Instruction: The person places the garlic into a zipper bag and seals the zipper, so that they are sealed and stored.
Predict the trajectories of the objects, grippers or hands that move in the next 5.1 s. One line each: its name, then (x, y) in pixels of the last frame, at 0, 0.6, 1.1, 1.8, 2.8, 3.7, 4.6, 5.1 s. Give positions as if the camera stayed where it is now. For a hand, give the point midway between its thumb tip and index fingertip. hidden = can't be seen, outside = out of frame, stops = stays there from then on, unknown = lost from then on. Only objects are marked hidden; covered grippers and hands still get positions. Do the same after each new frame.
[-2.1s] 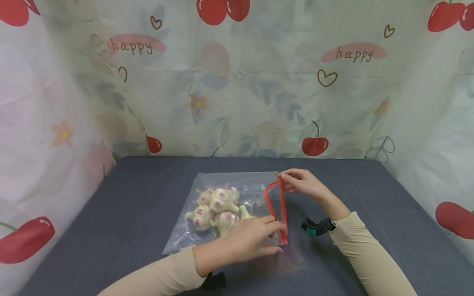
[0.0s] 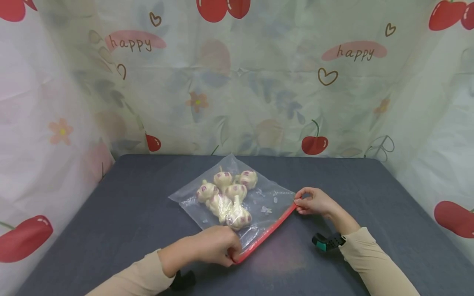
left hand: (231, 257) (260, 220) (291, 180) (297, 186) (294, 183) (292, 181) stops
right hand: (292, 198) (295, 192) (293, 199) (292, 194) (287, 198) (281, 206) (276, 214) (274, 219)

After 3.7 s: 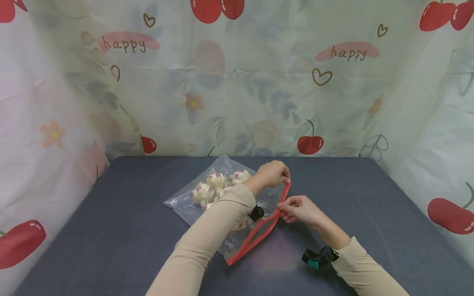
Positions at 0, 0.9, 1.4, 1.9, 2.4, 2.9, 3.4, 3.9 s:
right hand: (277, 206) (273, 214) (270, 220) (264, 229) (260, 235) (255, 241) (252, 247) (249, 253)

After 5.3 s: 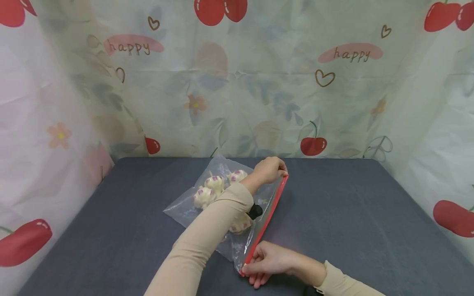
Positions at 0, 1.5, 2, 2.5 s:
clear red-zipper bag of garlic: (231, 210) (234, 203) (236, 200) (240, 200)
left hand: (285, 174) (196, 186) (196, 193) (197, 195)
right hand: (243, 271) (276, 208) (282, 199) (285, 197)

